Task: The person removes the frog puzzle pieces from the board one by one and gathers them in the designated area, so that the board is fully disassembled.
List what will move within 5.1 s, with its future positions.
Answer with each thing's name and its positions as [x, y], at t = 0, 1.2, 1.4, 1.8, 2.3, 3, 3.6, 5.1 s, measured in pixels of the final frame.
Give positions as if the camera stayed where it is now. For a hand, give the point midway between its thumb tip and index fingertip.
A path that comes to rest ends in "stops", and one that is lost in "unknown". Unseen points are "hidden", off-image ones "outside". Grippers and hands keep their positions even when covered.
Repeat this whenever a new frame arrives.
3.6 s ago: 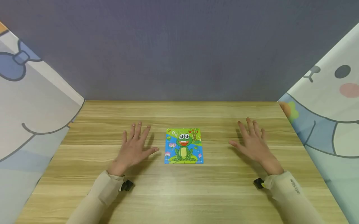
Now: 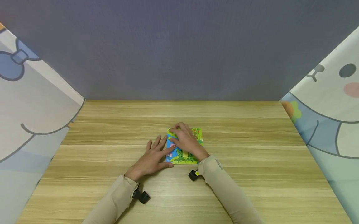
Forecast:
green and blue flower puzzle piece: [173, 135] [173, 135] [173, 135] [173, 135] [173, 135] [174, 134] [174, 134] [188, 131]
right hand: [168, 137] [168, 136] [168, 137] [167, 136] [169, 137] [169, 136] [171, 133] [189, 128]

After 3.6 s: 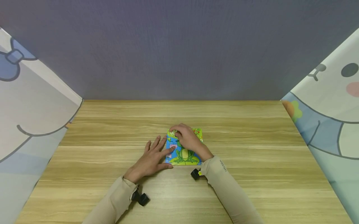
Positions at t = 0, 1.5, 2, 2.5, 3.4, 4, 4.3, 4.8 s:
green and blue flower puzzle piece: [174, 134] [188, 132] [196, 132] [207, 131] [220, 130] stops
right hand: [170, 134] [189, 129] [199, 128] [210, 127] [225, 127] [229, 127] stops

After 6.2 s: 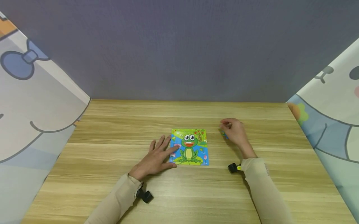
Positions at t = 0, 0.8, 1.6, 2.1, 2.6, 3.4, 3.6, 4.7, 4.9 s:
right hand: [222, 125] [195, 128] [183, 134] [180, 136] [179, 139] [180, 140] [180, 141] [180, 139] [182, 138]

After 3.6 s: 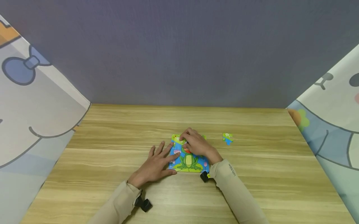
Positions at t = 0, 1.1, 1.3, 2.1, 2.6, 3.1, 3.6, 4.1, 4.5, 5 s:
frog eyes puzzle piece: [186, 141] [187, 140] [188, 141] [190, 142] [190, 142] [190, 141] [190, 141] [192, 138] [197, 137] [209, 137]
right hand: [180, 146] [180, 145] [181, 143] [186, 140] [188, 139] [191, 140] [191, 139] [195, 134] [200, 134] [213, 134]

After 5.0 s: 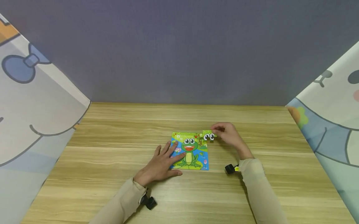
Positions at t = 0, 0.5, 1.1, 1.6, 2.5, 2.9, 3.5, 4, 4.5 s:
frog eyes puzzle piece: [209, 135] [219, 135] [229, 135] [237, 136] [244, 136] stops
right hand: [212, 131] [223, 131] [233, 131] [243, 132] [251, 133] [251, 133] [251, 132] [247, 130] [233, 129]

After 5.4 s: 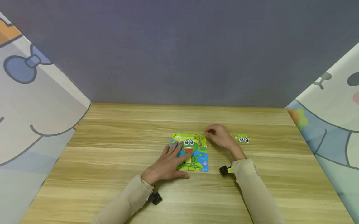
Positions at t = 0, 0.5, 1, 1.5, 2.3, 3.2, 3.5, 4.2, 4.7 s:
right hand: [205, 134] [195, 137] [192, 140] [192, 148] [193, 148] [195, 143] [196, 144] [196, 139] [200, 139]

